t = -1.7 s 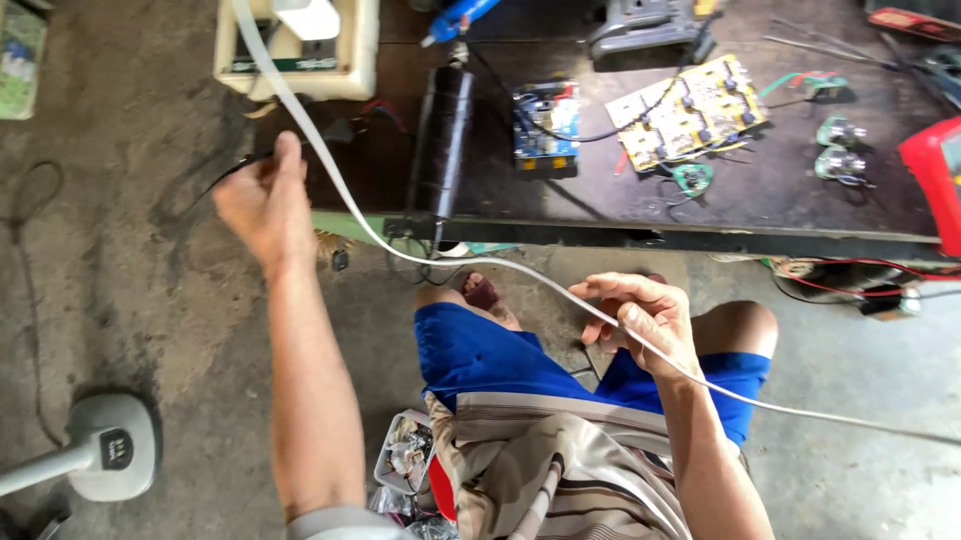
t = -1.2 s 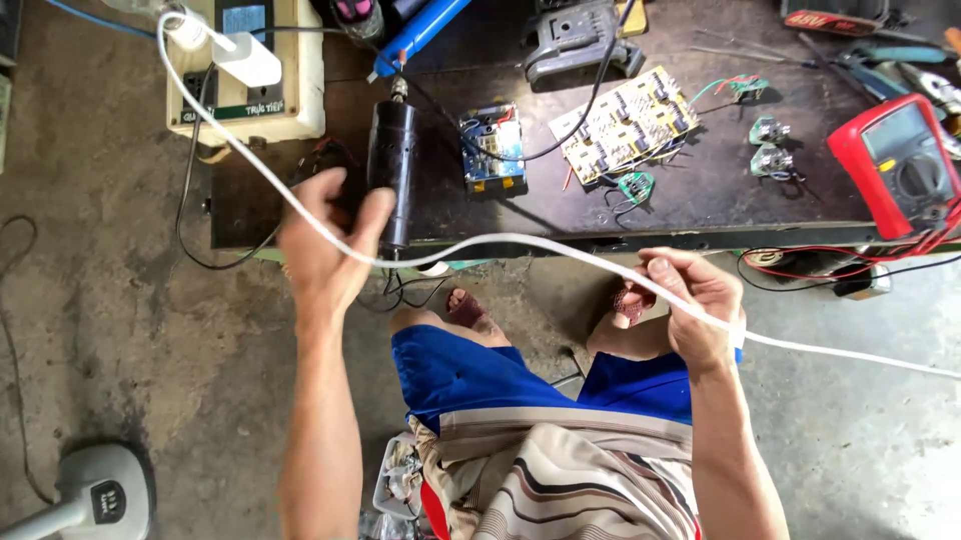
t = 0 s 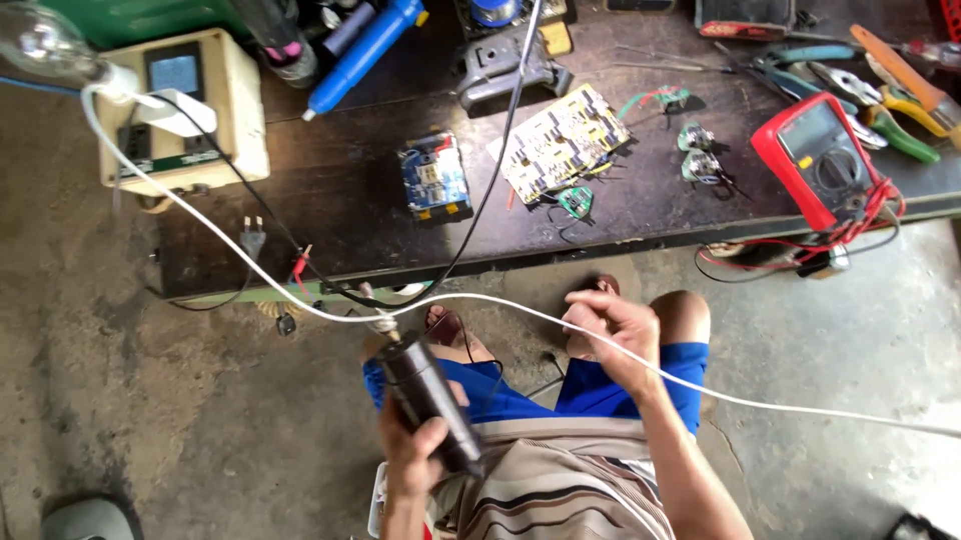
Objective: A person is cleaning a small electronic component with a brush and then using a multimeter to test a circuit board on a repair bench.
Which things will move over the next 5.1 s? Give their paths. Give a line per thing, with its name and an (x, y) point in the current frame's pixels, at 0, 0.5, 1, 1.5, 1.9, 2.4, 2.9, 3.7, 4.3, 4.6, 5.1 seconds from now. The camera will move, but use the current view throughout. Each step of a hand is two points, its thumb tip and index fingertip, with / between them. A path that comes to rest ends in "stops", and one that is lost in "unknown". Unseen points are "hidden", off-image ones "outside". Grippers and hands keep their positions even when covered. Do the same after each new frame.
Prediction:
black cylindrical rotary tool: (428, 397) (415, 361) (568, 391) (626, 411) (722, 442) (743, 424) (734, 426) (721, 412) (744, 388) (744, 388) (708, 398)
thin black lead with red clip: (302, 264) (300, 271) (338, 311) hidden hidden hidden hidden hidden hidden hidden hidden
blue battery pack: (434, 175) (434, 175) (434, 175) (434, 175) (434, 175) (438, 173) (480, 166) (493, 147) stops
yellow circuit board panel: (560, 143) (560, 143) (560, 143) (560, 143) (560, 143) (560, 143) (560, 143) (641, 125) (617, 133) stops
blue soldering iron in stand with solder spool: (503, 12) (503, 12) (503, 12) (503, 12) (503, 12) (503, 12) (503, 12) (503, 12) outside outside outside
left hand: (443, 422)/(431, 372) (448, 373)/(399, 340) (418, 286)/(393, 255) (340, 156)/(333, 169) (379, 86)/(393, 91) (461, 211)/(435, 134) (512, 187)/(451, 114) (673, 132)/(653, 67) outside outside (516, 2)/outside
right hand: (574, 307)/(567, 301) (470, 410)/(459, 340) (547, 426)/(542, 361) (604, 444)/(602, 376) (703, 479)/(696, 400) (731, 455)/(723, 385) (715, 452)/(712, 386) (699, 441)/(699, 377) (741, 348)/(690, 356) (737, 357)/(690, 359) (681, 426)/(684, 368)

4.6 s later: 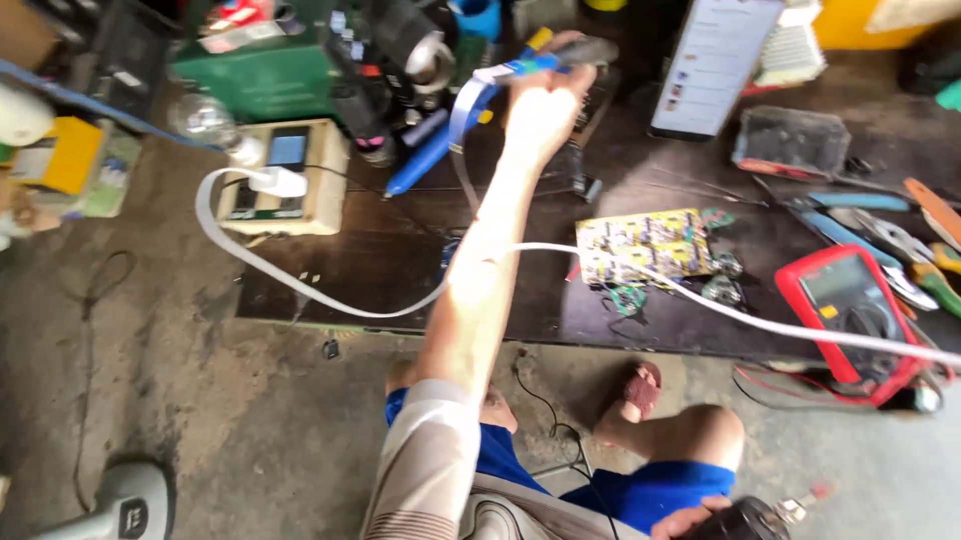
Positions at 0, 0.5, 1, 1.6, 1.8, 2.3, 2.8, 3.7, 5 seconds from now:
black cylindrical rotary tool: (743, 525) (696, 523) (669, 512) (698, 498) outside (852, 510) (792, 319) (793, 300) (793, 300)
thin black lead with red clip: hidden hidden hidden (597, 466) (528, 407) (309, 389) (450, 354) (457, 356) (476, 348)
blue battery pack: (451, 255) (451, 255) (481, 254) (501, 252) stops
blue soldering iron in stand with solder spool: (553, 67) (551, 95) stops
black plastic battery casing: (571, 168) (548, 165) stops
left hand: (587, 66)/(585, 36) (547, 129)/(519, 95) (517, 280)/(464, 236) (566, 397)/(626, 441) (499, 354)/(511, 359) (334, 398)/(354, 399) (405, 427)/(434, 422) (479, 467)/(497, 468) (499, 451)/(514, 453)
right hand: (743, 488)/(687, 477) outside/(677, 485) (644, 538)/(655, 466) (701, 536)/(676, 445) outside/(743, 488) (792, 520)/(849, 484) (755, 353)/(821, 309) (692, 302)/(727, 265) (676, 334)/(696, 311)

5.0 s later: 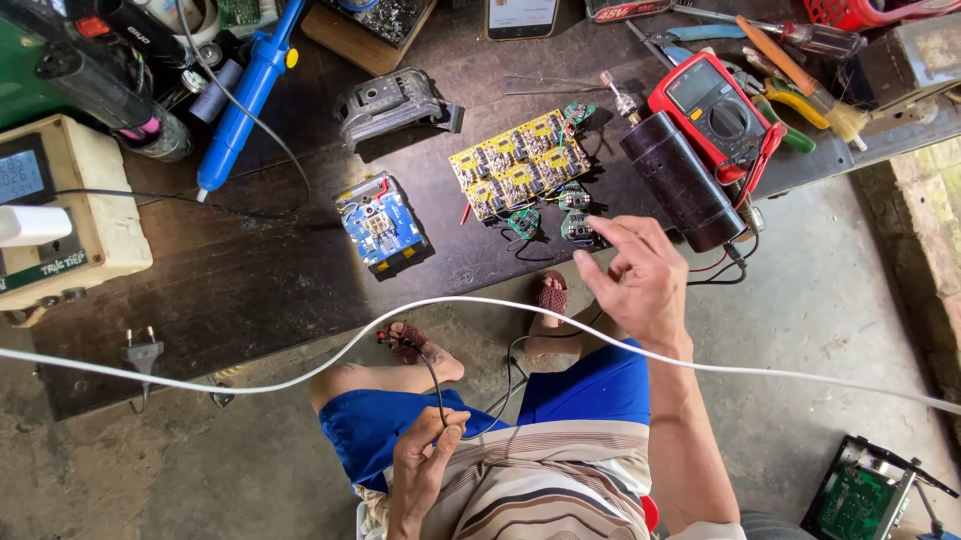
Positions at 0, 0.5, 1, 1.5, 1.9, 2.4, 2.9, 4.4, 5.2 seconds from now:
thin black lead with red clip: (390, 336) (394, 337) (395, 334) (394, 331) (382, 337) (385, 334) (389, 337) (369, 350) (467, 368)
joined pair of small green circuit boards: (575, 212) (613, 201) (620, 200) (594, 213) stops
small green board with red and green wires: (578, 114) (578, 114) (578, 114) (578, 114) (563, 169) (541, 245) (545, 244) (445, 71) (436, 71)
small green board with black wires: (524, 222) (524, 222) (524, 222) (524, 222) (524, 222) (524, 222) (524, 222) (453, 91) (449, 90)
left hand: (455, 428)/(470, 421) (454, 424)/(469, 415) (450, 418)/(466, 410) (449, 418)/(467, 410) (444, 420)/(460, 408) (443, 418)/(460, 407) (451, 425)/(466, 416) (431, 437)/(449, 421) (549, 472)/(551, 456)
right hand: (581, 249)/(593, 221) (636, 223)/(626, 222) (642, 226)/(626, 218) (582, 227)/(609, 194) (577, 106)/(561, 110) (569, 271)/(543, 267) (570, 266)/(545, 259) (453, 57)/outside (595, 284)/(588, 292)

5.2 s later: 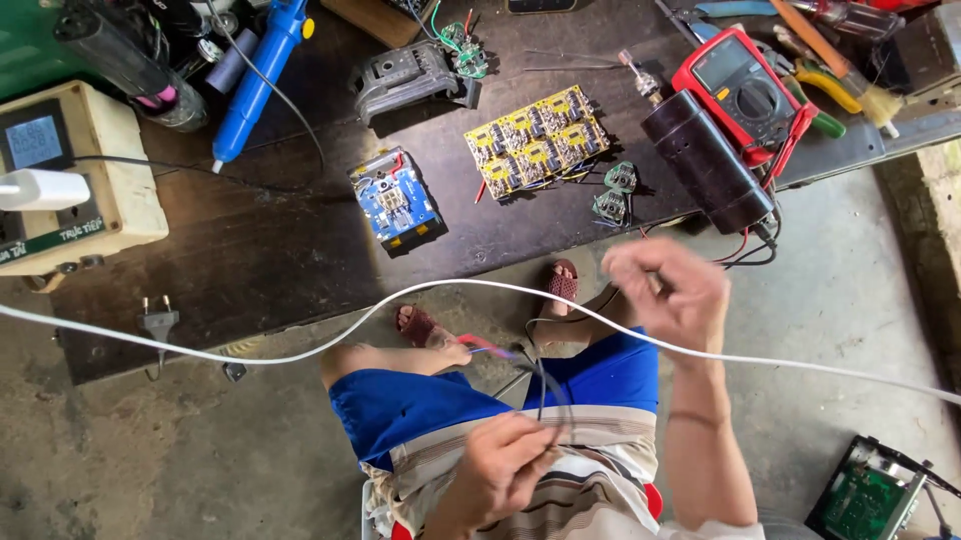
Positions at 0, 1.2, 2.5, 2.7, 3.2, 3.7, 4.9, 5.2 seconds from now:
thin black lead with red clip: (480, 345) (678, 266) (588, 224) (613, 242) (681, 292) (742, 317) (768, 325) (762, 318)
joined pair of small green circuit boards: (616, 192) (616, 192) (616, 192) (617, 186) (711, 263) (774, 290) (814, 331) (810, 321)
paintbrush with orange handle: (835, 63) (835, 63) (815, 46) (819, 55) (908, 368) (941, 433) (933, 409) outside
left hand: (561, 450)/(563, 434) (527, 288)/(533, 275) (614, 223)/(577, 207) (625, 208)/(594, 194) (697, 278)/(704, 248) (763, 305)/(775, 286) (793, 345)/(815, 308) (791, 337)/(801, 300)
right hand: (615, 261)/(607, 269) (690, 292)/(679, 288) (801, 75)/(846, 43) (818, 72)/(829, 55) (869, 347)/(859, 333) (898, 387)/(908, 383) (885, 371)/(897, 369) (922, 412)/(930, 412)

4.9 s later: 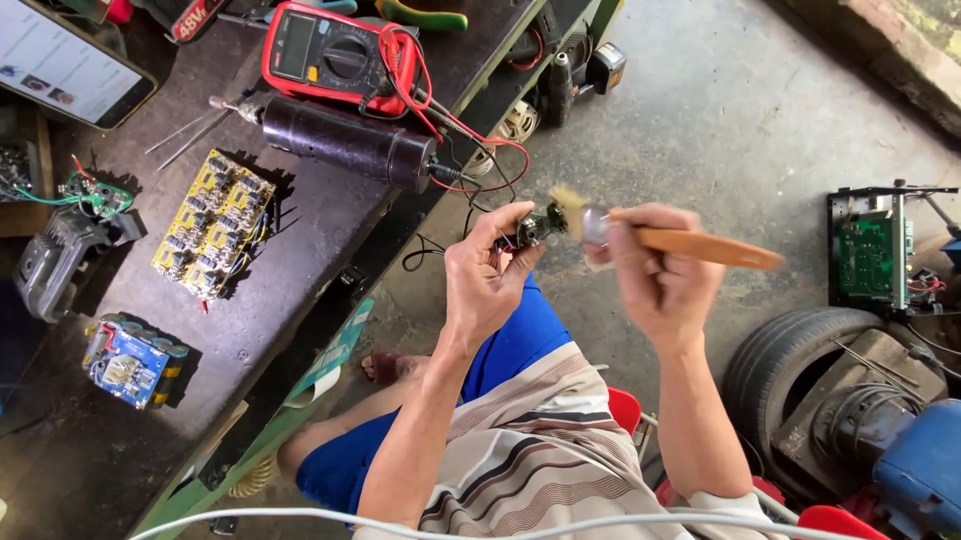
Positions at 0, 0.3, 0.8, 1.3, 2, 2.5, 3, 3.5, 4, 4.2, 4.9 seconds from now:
thin black lead with red clip: (503, 245) (503, 237) (521, 244) (550, 252) (532, 251) (529, 257) (511, 252) (517, 262) (516, 265) stops
joined pair of small green circuit boards: (541, 225) (540, 214) (565, 218) (590, 238) (560, 263) (562, 260) (545, 257) (546, 262) (546, 269) stops
paintbrush with orange handle: (661, 237) (718, 252) (705, 222) (705, 208) (701, 300) (720, 258) (705, 297) (591, 317) (609, 316) (592, 313) (700, 272)
left hand: (540, 245)/(527, 204) (538, 237)/(524, 198) (555, 246)/(548, 203) (573, 260)/(570, 211) (556, 255)/(560, 250) (558, 256)/(563, 255) (538, 247)/(538, 251) (541, 257)/(543, 248) (540, 263)/(542, 256) stops
right hand: (611, 224)/(615, 218) (669, 238)/(673, 235) (632, 195)/(638, 193) (672, 190)/(675, 178) (663, 295)/(655, 281) (660, 252)/(659, 250) (658, 281)/(662, 275) (589, 290)/(570, 296) (600, 292)/(587, 286) (587, 284)/(575, 283) (662, 263)/(669, 246)

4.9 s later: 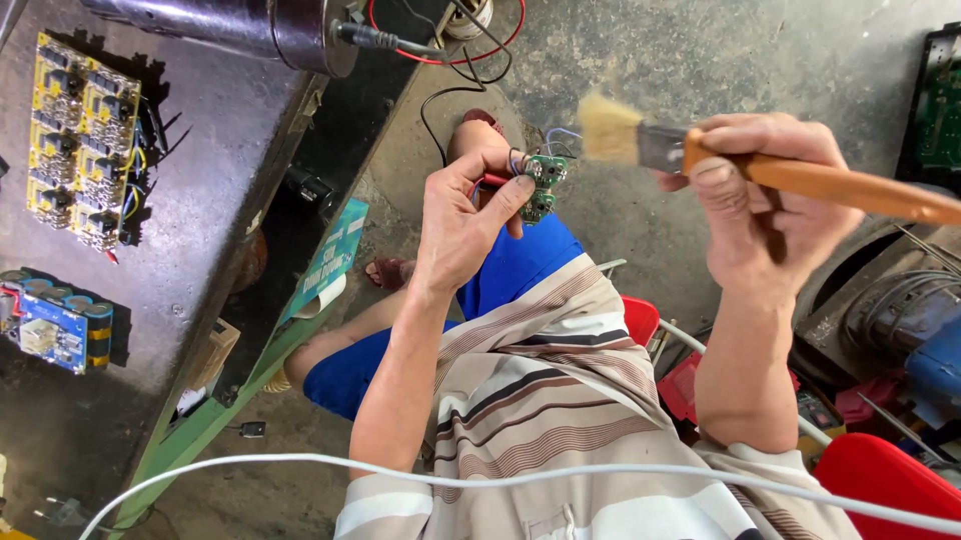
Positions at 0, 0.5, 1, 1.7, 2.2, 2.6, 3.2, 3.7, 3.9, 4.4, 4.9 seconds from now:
thin black lead with red clip: (493, 180) (462, 169) (465, 176) (354, 253) (222, 263) (178, 210) (288, 364) (258, 450) (199, 352) (90, 357) (163, 414)
joined pair of small green circuit boards: (542, 186) (515, 159) (512, 152) (412, 211) (276, 200) (238, 145) (196, 93) stops
paintbrush with orange handle: (758, 168) (712, 220) (698, 224) (700, 110) outside outside outside stops
left hand: (529, 178)/(532, 171) (503, 160)/(501, 148) (493, 166)/(492, 145) (375, 235)/(373, 214) (224, 227)/(222, 208) (173, 178)/(189, 163) (293, 397)/(263, 332) (242, 484)/(226, 372) (391, 313)/(381, 305) (442, 286)/(459, 292) (155, 419)/(82, 422)
right hand: (709, 172)/(723, 142) (645, 223)/(654, 211) (642, 308)/(662, 285) (616, 148)/(625, 143) outside unknown

